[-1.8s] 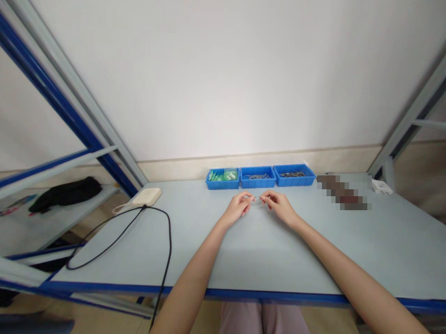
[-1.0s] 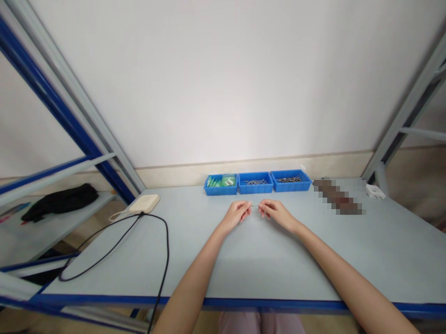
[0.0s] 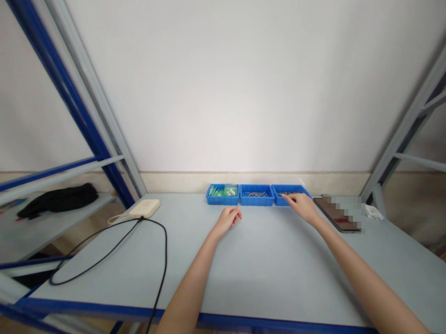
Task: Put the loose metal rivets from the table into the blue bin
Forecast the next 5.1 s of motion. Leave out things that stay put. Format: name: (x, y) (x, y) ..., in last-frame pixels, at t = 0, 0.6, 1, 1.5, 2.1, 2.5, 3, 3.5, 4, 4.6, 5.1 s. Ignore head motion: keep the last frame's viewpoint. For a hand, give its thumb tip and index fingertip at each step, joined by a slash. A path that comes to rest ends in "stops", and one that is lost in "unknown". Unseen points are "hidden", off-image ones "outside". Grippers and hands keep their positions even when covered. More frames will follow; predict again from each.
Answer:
blue plastic bin: (291, 194) (291, 194) (296, 202) (270, 232) (260, 218) (257, 213) (260, 210) (260, 208) (260, 209) (262, 205) (301, 188)
bunch of dark metal rivets: (288, 194) (288, 194) (295, 200) (268, 234) (260, 220) (257, 216) (261, 220) (262, 231) stops
left hand: (241, 207)/(241, 219) (245, 218)/(242, 229) (246, 216)/(244, 228) (255, 226)/(246, 237) (242, 216)/(240, 224) (240, 214)/(238, 216) (244, 220)/(240, 218) (244, 220)/(242, 220) (243, 220)/(241, 219) (245, 217)/(242, 217) (236, 207)/(237, 215)
right hand: (281, 197)/(287, 210) (286, 208)/(284, 204) (306, 210)/(305, 209) (278, 245)/(278, 237) (272, 214)/(274, 199) (272, 208)/(271, 196) (274, 214)/(275, 196) (274, 215)/(274, 197) (275, 214)/(273, 199) (279, 209)/(276, 197) (319, 191)/(317, 188)

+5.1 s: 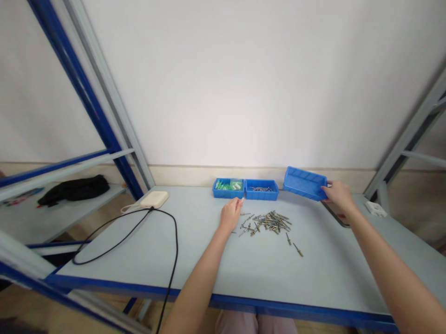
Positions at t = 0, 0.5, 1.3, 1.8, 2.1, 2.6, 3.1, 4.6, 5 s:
blue plastic bin: (305, 184) (300, 193) stops
blue plastic bin: (261, 190) (261, 190) (261, 196) (261, 200) (265, 200) (265, 201) (265, 198) (262, 191) (262, 191)
bunch of silver metal rivets: (261, 189) (261, 189) (260, 198) (259, 205) (260, 205) (259, 222) stops
left hand: (242, 200)/(242, 208) (238, 197)/(241, 207) (239, 197)/(242, 205) (245, 206)/(248, 201) (240, 207)/(245, 196) (239, 207)/(244, 197) (239, 205)/(242, 200) (237, 196)/(243, 202) (232, 197)/(236, 199)

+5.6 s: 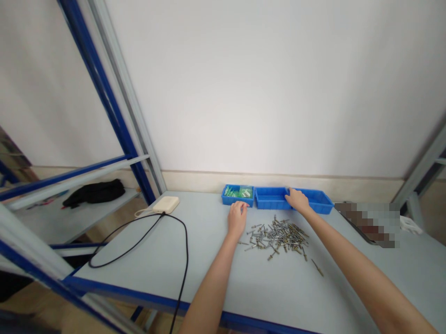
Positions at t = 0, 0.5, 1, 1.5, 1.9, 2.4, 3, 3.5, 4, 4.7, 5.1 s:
blue plastic bin: (238, 195) (238, 195) (238, 195) (234, 199) (234, 208) (248, 203) (264, 200) stops
green bags of white parts: (238, 192) (238, 192) (238, 193) (235, 197) (234, 205) (248, 204) (269, 219) (267, 245) (265, 249) stops
left hand: (245, 205)/(249, 207) (234, 203)/(234, 197) (228, 205)/(227, 197) (222, 201)/(220, 202) (217, 207)/(217, 206) (230, 200)/(232, 196) (247, 208)/(248, 201) (246, 208)/(248, 202) (244, 209)/(246, 207) (245, 211)/(249, 213) (244, 209)/(246, 208)
right hand: (286, 195)/(288, 191) (274, 202)/(273, 200) (244, 196)/(246, 201) (241, 209)/(243, 205) (249, 209)/(248, 203) (269, 209)/(267, 201) (278, 215)/(280, 206) (280, 218)/(283, 211) (281, 218)/(286, 212) (281, 214)/(290, 212) (279, 213)/(285, 208)

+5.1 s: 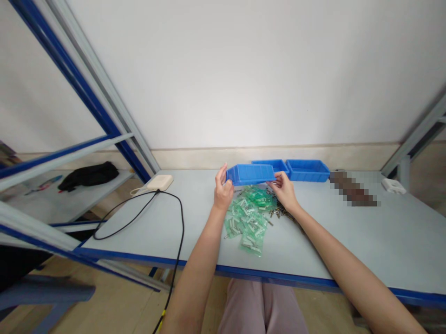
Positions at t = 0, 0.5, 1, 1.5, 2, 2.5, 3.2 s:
blue plastic bin: (251, 174) (220, 170) (237, 170) (239, 173) stops
left hand: (232, 181)/(234, 180) (204, 174)/(202, 167) (223, 166)/(222, 172) (219, 185)/(220, 180) (221, 271)/(226, 264) (220, 273)/(226, 265) (258, 234)/(249, 209)
right hand: (267, 183)/(273, 178) (271, 177)/(268, 172) (326, 318)/(315, 306) outside outside/(262, 324) outside (305, 209)/(303, 205)

